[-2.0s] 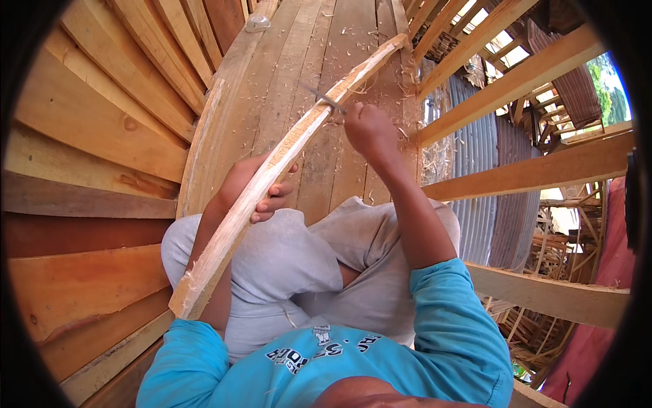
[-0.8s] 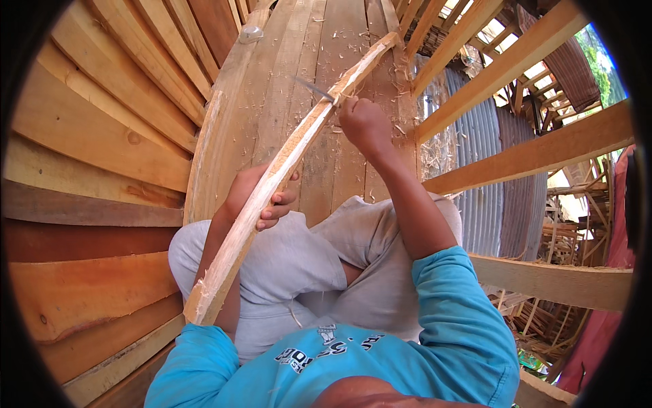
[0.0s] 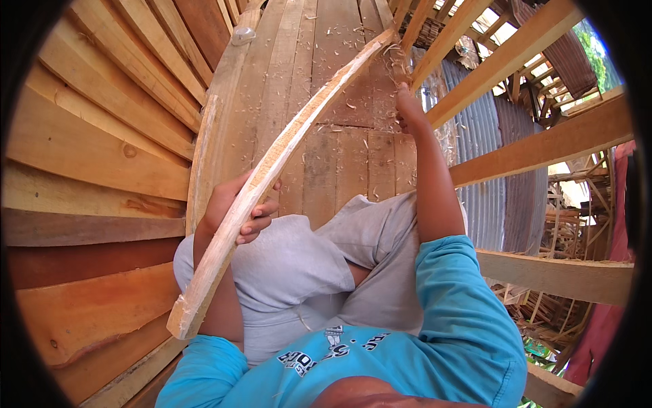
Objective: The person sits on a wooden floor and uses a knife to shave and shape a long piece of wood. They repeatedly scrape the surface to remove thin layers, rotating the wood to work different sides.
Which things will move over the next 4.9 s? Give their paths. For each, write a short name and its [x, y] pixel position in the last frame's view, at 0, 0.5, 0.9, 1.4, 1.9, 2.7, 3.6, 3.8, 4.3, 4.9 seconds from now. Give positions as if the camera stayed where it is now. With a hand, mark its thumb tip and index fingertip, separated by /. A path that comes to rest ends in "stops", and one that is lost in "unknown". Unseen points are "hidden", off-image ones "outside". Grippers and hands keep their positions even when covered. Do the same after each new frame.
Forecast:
long carved wooden stick: [275, 158] [262, 143] [282, 156] [266, 149] [294, 166] [240, 116] [250, 114] [251, 115] [253, 118] [257, 112]
knife: [400, 78] [324, 84] [358, 78] [381, 73] [406, 73] [366, 68] [401, 82] [417, 94] [411, 91] [409, 82]
left hand: [252, 170]/[275, 184] [231, 154]/[258, 169] [255, 187]/[280, 180] [234, 211]/[260, 190] [250, 223]/[285, 204] [222, 143]/[247, 134] [237, 142]/[258, 137] [240, 144]/[259, 137] [242, 146]/[261, 139] [244, 146]/[264, 141]
right hand: [401, 90]/[393, 105] [336, 101]/[335, 111] [369, 80]/[362, 94] [389, 75]/[380, 86] [411, 82]/[404, 85] [370, 90]/[372, 77] [396, 99]/[397, 90] [406, 109]/[408, 109] [398, 104]/[398, 104] [392, 91]/[395, 90]

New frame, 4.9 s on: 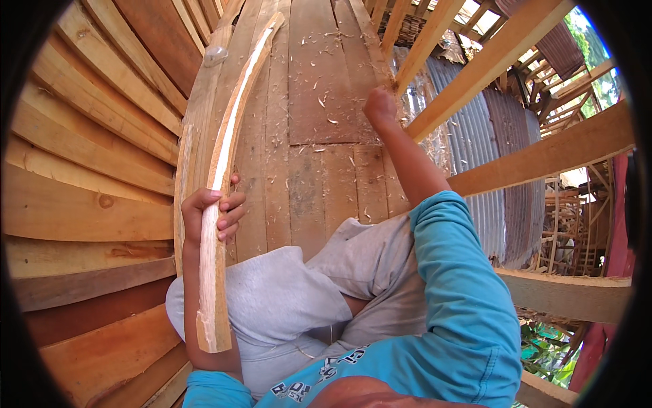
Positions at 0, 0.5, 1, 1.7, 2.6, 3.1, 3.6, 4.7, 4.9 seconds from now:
knife: [390, 87] [393, 95] [395, 94] [390, 98] [391, 91] [391, 85] [388, 85] [303, 129] [368, 117]
right hand: [373, 99]/[376, 97] [380, 111]/[385, 101] [383, 111]/[385, 112] [382, 106]/[385, 93] [378, 105]/[381, 105] [381, 88]/[381, 90] [371, 98]/[375, 98] [335, 156]/[324, 132] [369, 147]/[368, 134]

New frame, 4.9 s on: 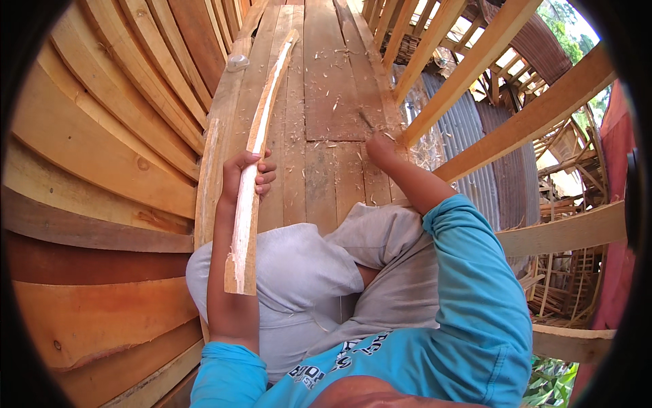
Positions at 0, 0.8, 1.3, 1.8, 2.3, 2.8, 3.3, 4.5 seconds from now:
knife: [368, 122] [381, 121] [378, 128] [368, 130] [328, 134] [360, 140] [381, 139] [392, 122]
right hand: [369, 148]/[367, 138] [382, 150]/[381, 134] [374, 152]/[379, 135] [363, 150]/[364, 146] [350, 149]/[346, 133] [357, 163]/[360, 151] [365, 160]/[368, 160] [380, 139]/[384, 133]

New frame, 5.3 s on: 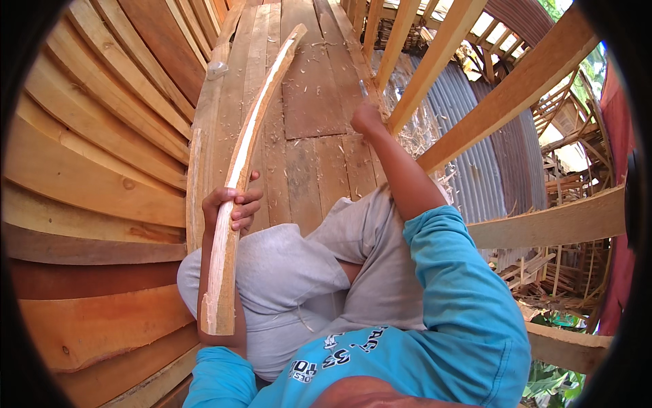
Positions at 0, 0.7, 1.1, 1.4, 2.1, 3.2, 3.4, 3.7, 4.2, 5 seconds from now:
long carved wooden stick: [242, 155] [278, 169] [285, 168] [274, 172] [270, 173] [258, 148] [224, 110] [221, 131] [218, 142] [235, 127]
knife: [365, 92] [368, 80] [363, 82] [340, 85] [340, 88] [336, 77] [320, 61] [279, 81] [273, 96] [258, 109]
left hand: [232, 191]/[254, 176] [250, 221]/[276, 206] [254, 215]/[279, 202] [246, 209]/[275, 198] [243, 203]/[275, 194] [199, 221]/[204, 205] [153, 158]/[164, 163] [165, 180]/[170, 187] [185, 199]/[185, 198] [184, 200]/[181, 204]
right hand: [359, 117]/[368, 102] [357, 105]/[371, 91] [350, 108]/[363, 96] [341, 102]/[347, 98] [317, 96]/[322, 110] [318, 76]/[320, 85] [314, 74]/[318, 74] [293, 100]/[301, 96] [291, 94]/[306, 121] [295, 98]/[305, 124]

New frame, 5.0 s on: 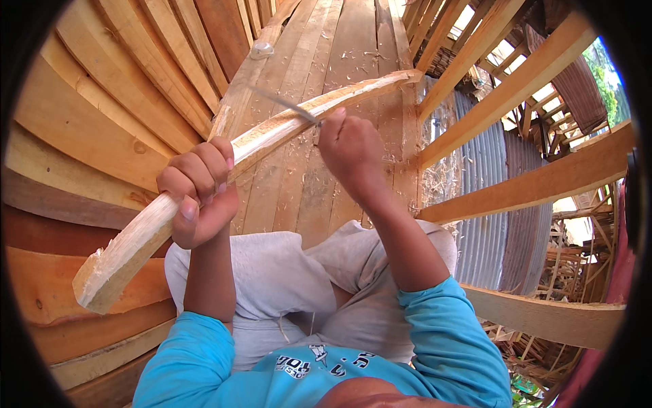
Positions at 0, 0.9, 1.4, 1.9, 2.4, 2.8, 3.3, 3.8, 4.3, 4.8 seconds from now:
long carved wooden stick: [271, 133] [264, 134] [275, 131] [263, 132] [278, 128] [268, 131] [294, 127] [272, 126] [294, 126] [269, 122]
knife: [297, 109] [290, 115] [333, 95] [289, 115] [329, 88] [312, 96] [359, 86] [304, 108] [396, 94] [311, 104]
left hand: [193, 202]/[189, 201] [191, 202]/[190, 199] [196, 200]/[191, 198] [188, 202]/[186, 200] [192, 199]/[192, 196] [191, 202]/[189, 199] [200, 200]/[194, 198] [191, 199]/[186, 197] [207, 210]/[200, 204] [183, 191]/[180, 191]
right hand: [341, 111]/[342, 139] [334, 115]/[338, 147] [360, 98]/[358, 123] [333, 116]/[336, 146] [362, 97]/[359, 121] [347, 108]/[348, 133] [376, 98]/[370, 119] [359, 105]/[357, 129] [408, 105]/[400, 124] [356, 104]/[352, 130]

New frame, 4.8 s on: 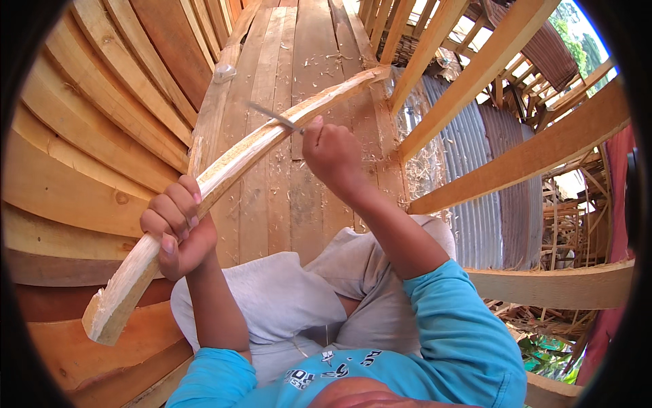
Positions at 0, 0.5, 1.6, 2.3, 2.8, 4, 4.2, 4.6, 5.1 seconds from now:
long carved wooden stick: [244, 153] [261, 153] [276, 145] [257, 155] [226, 182] [206, 205] [215, 184] [208, 178] [213, 192]
knife: [284, 120] [354, 89] [353, 100] [339, 104] [321, 123] [283, 124] [300, 122] [287, 129] [289, 122]
left hand: [173, 241]/[171, 240] [199, 249]/[189, 244] [222, 208]/[214, 206] [134, 288]/[137, 269] [90, 350]/[88, 324] [104, 272]/[120, 273] [113, 232]/[125, 239] [119, 218]/[129, 223] [124, 237]/[138, 244]
right hand: [329, 113]/[330, 139] [368, 102]/[367, 120] [379, 108]/[377, 118] [356, 100]/[356, 116] [334, 117]/[341, 136] [318, 136]/[319, 151] [331, 129]/[330, 146] [311, 135]/[312, 153] [318, 132]/[317, 157]

